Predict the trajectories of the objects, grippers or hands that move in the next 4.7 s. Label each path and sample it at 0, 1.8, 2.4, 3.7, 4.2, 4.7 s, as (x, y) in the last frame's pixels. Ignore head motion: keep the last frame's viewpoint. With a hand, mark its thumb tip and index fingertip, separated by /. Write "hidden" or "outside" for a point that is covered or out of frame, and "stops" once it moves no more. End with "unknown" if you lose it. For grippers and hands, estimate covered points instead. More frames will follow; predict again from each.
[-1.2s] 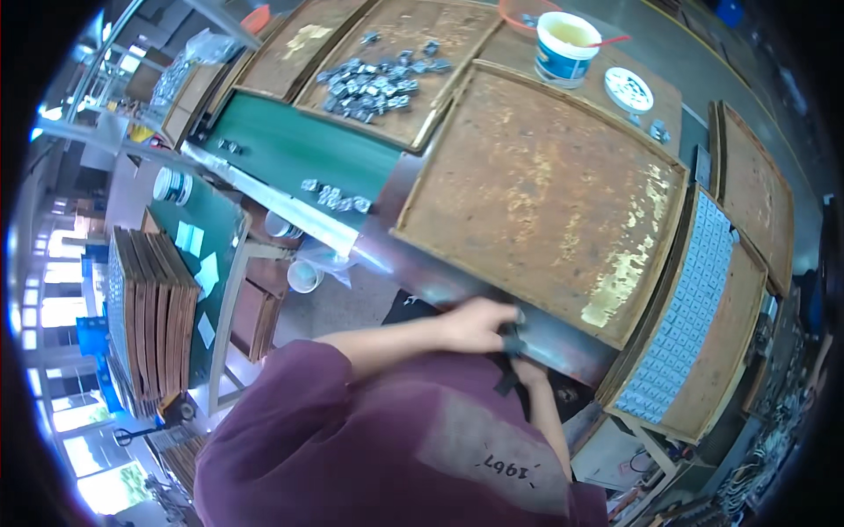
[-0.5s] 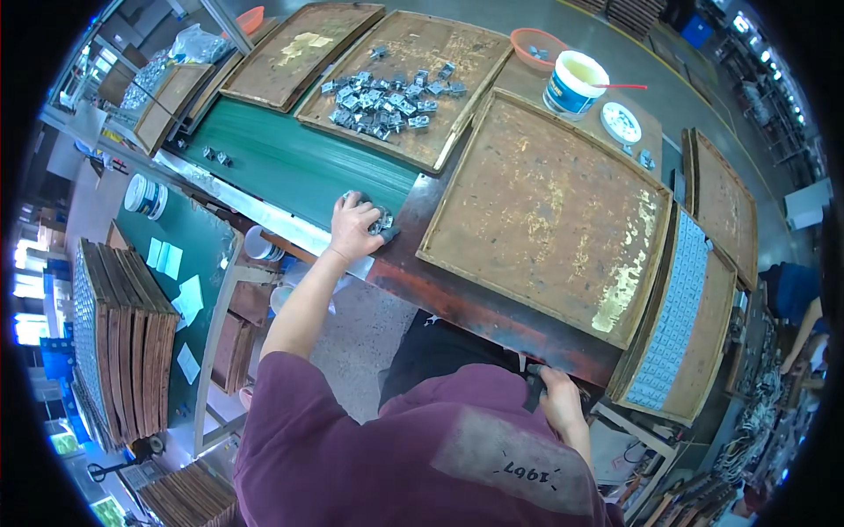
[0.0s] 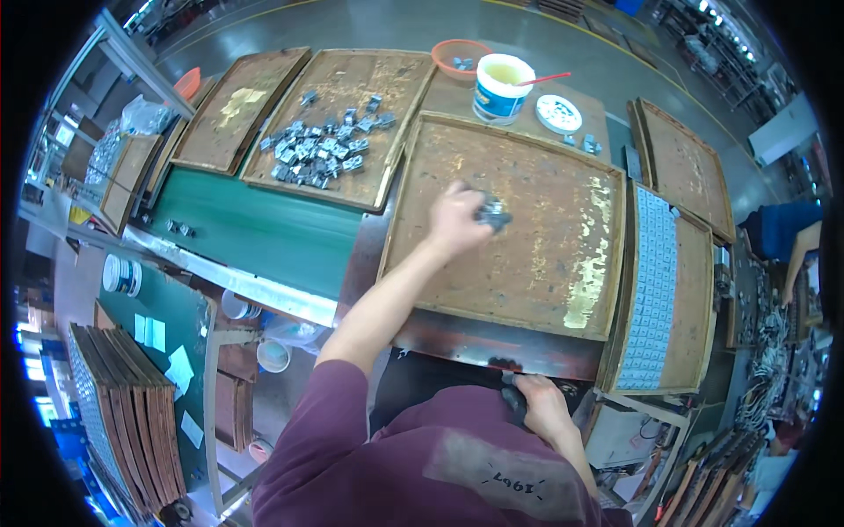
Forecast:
small handful of metal parts: (493, 213) (534, 244) (534, 244) hidden hidden hidden
large handful of metal parts: hidden (429, 126) (504, 161) stops
wooden tray with worn yellow patches: (508, 224) (508, 224) (508, 224) (481, 241) (502, 229) (502, 229)
square metal cover plate: hidden hidden hidden (671, 224) (664, 239) (571, 314)
left hand: (493, 215)/(479, 204) (416, 148)/(412, 123) (513, 301)/(535, 287) (356, 242)/(352, 231) (545, 274)/(545, 234) (550, 325)/(553, 313)
right hand: (515, 396)/(515, 383) (429, 144)/(431, 121) (647, 199)/(648, 197) (678, 216)/(678, 216) (665, 234)/(666, 228) (571, 316)/(576, 305)

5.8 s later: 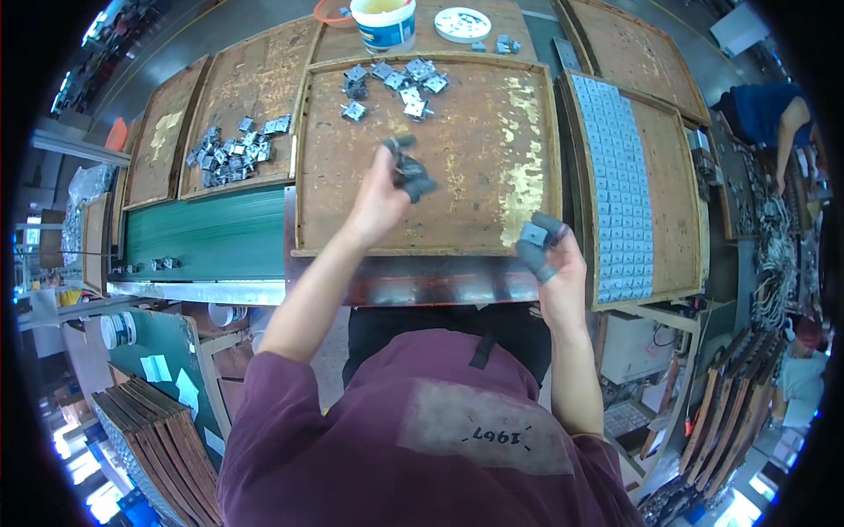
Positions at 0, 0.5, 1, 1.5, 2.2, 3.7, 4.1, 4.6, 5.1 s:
metal latch body: (400, 153) (485, 267) (499, 273) (518, 270) (554, 224) (552, 235) stops
metal latch body: hidden hidden hidden hidden hidden hidden (400, 124) (424, 122) (489, 242)
square metal cover plate: (534, 235) (504, 273) (501, 276) (517, 275) (550, 224) (552, 235) stops
square metal cover plate: hidden hidden hidden hidden hidden (602, 120) (587, 205) (570, 247) (559, 261)
left hand: (422, 188)/(419, 158) (472, 282)/(491, 248) (496, 291)/(499, 234) (511, 292)/(528, 251) (538, 228)/(552, 211) (392, 132)/(387, 116) (382, 152)/(371, 132) (423, 141)/(431, 115) (484, 259)/(491, 226)
right hand: (529, 244)/(537, 221) (509, 284)/(520, 264) (503, 287)/(515, 260) (510, 290)/(528, 272) (559, 271)/(564, 271) (610, 127)/(609, 119) (578, 199)/(578, 193) (562, 242)/(559, 238) (540, 274)/(548, 258)

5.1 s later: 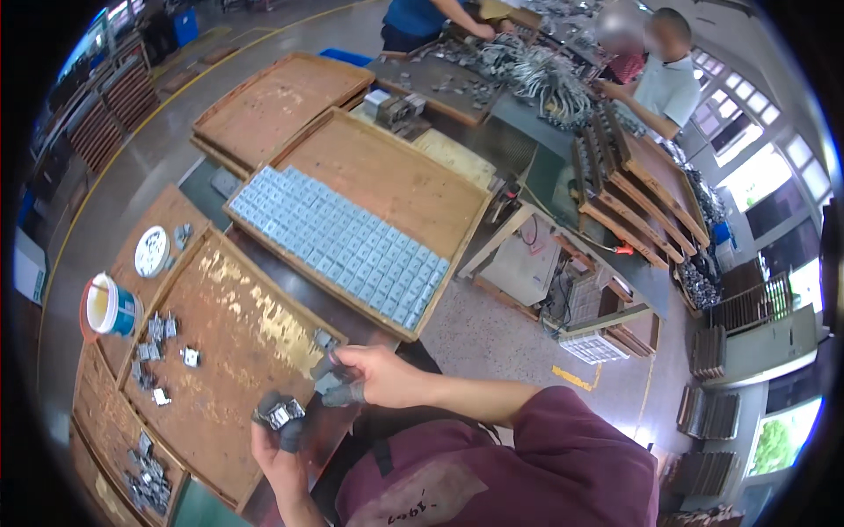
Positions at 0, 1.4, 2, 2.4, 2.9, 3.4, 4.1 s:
metal latch body: (280, 415) (325, 425) (274, 378) (304, 370) (317, 348) (313, 355) (313, 355)
square metal cover plate: (326, 372) (333, 426) (275, 379) (304, 370) (318, 348) (313, 356) (313, 356)
square metal cover plate: hidden hidden hidden (295, 175) (298, 163) (301, 161) (318, 337)
left hand: (295, 423)/(274, 400) (353, 430)/(303, 394) (292, 389)/(269, 364) (314, 390)/(303, 359) (327, 366)/(319, 347) (249, 390)/(228, 375) (207, 361)/(197, 348)
right hand: (328, 392)/(323, 374) (336, 434)/(331, 411) (359, 255)/(367, 249) (299, 167)/(305, 162) (294, 162)/(301, 156) (297, 153)/(291, 152) (316, 332)/(306, 324)

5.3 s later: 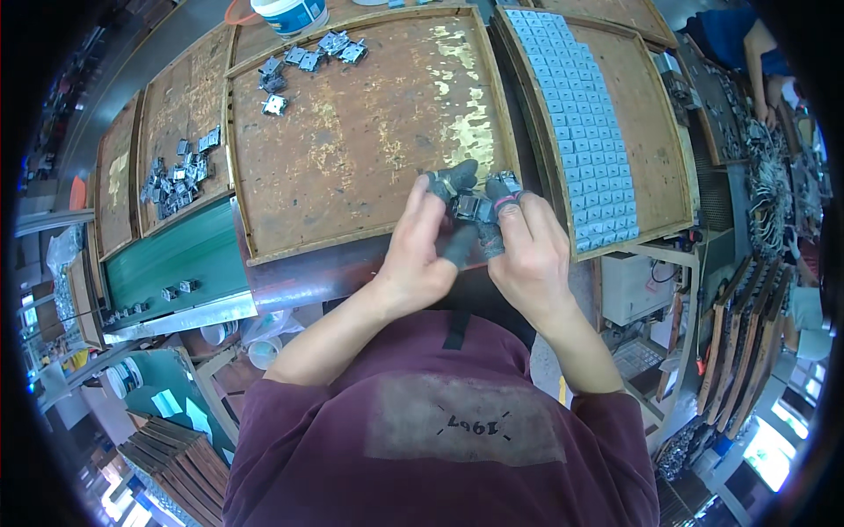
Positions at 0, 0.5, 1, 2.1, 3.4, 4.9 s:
metal latch body: (467, 207) (488, 235) (468, 196) (487, 191) stops
metal latch body: (187, 286) (187, 286) (187, 286) (198, 268) (456, 240) (473, 194)
square metal cover plate: (484, 211) (491, 240) (464, 201) hidden hidden hidden
square metal cover plate: hidden hidden hidden (589, 96) (467, 244) hidden
left hand: (460, 238)/(470, 179) (495, 264)/(498, 206) (455, 214)/(468, 182) (206, 271)/(201, 260) (472, 265)/(456, 196) (190, 273)/(176, 267)
right hand: (505, 228)/(503, 204) (472, 264)/(488, 242) (611, 110)/(611, 108) (591, 83)/(582, 68) (452, 261)/(460, 227) (614, 78)/(607, 66)

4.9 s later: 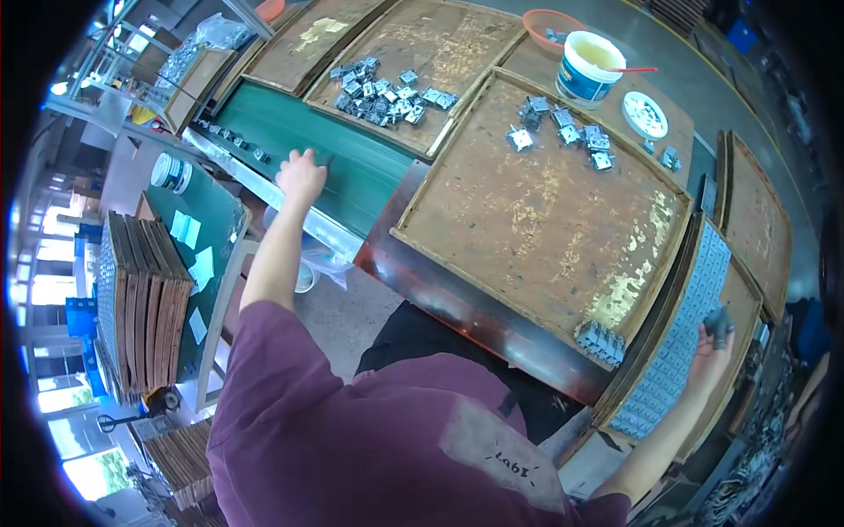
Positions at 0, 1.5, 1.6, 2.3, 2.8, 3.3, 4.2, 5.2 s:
metal latch body: (298, 159) (571, 386) (579, 391) (568, 314) (586, 329) stops
metal latch body: (521, 138) (521, 138) (521, 138) (521, 138) (521, 138) (521, 137) (564, 349) (570, 358)
square metal cover plate: (715, 324) (563, 388) (571, 393) (554, 310) hidden hidden hidden hidden
square metal cover plate: hidden hidden hidden hidden (714, 314) (714, 333) (581, 371) (575, 364)
left hand: (320, 167)/(313, 150) (548, 395)/(582, 365) (558, 400)/(591, 369) (534, 310)/(569, 300) (557, 238)/(573, 210) (503, 159)/(517, 146) (547, 358)/(572, 340) (553, 361)/(575, 352)
right hand: (723, 328)/(725, 315) (547, 385)/(569, 370) (552, 393)/(570, 381) (702, 342)/(699, 343) (714, 310)/(712, 307) (721, 335)/(724, 320) (571, 379)/(594, 357) (575, 383)/(587, 374)

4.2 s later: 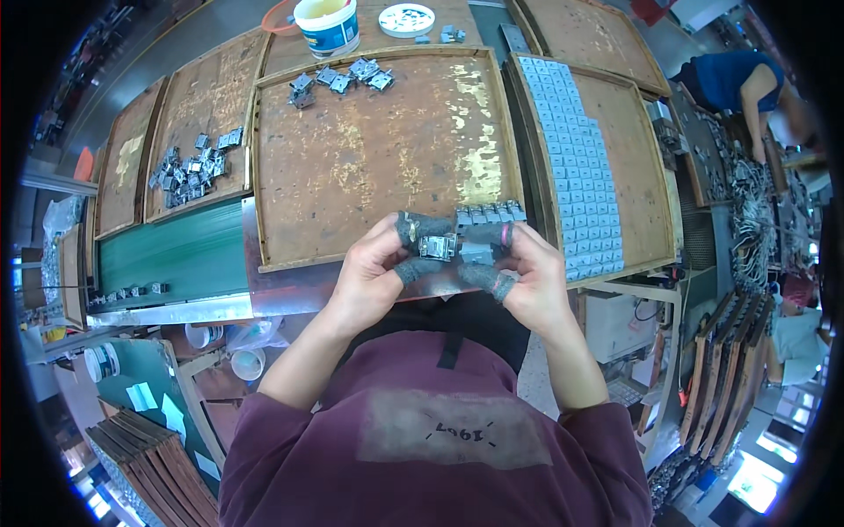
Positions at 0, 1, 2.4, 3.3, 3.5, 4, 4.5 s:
metal latch body: (438, 246) (469, 251) (501, 265) (395, 210) (391, 218) (438, 228) (468, 219)
square metal cover plate: (476, 252) (474, 251) (504, 265) (398, 208) (393, 216) (441, 225) hidden
square metal cover plate: hidden hidden hidden hidden hidden (598, 119) (611, 180)
left hand: (433, 266)/(441, 234) (454, 265)/(465, 242) (492, 297)/(490, 259) (416, 225)/(409, 185) (399, 226)/(399, 191) (430, 240)/(441, 215) (197, 246)/(186, 243)
right hand: (474, 266)/(477, 231) (490, 267)/(493, 251) (478, 285)/(485, 278) (586, 178)/(584, 178) (615, 141)/(612, 146) (604, 114)/(604, 114) (608, 167)/(603, 153)

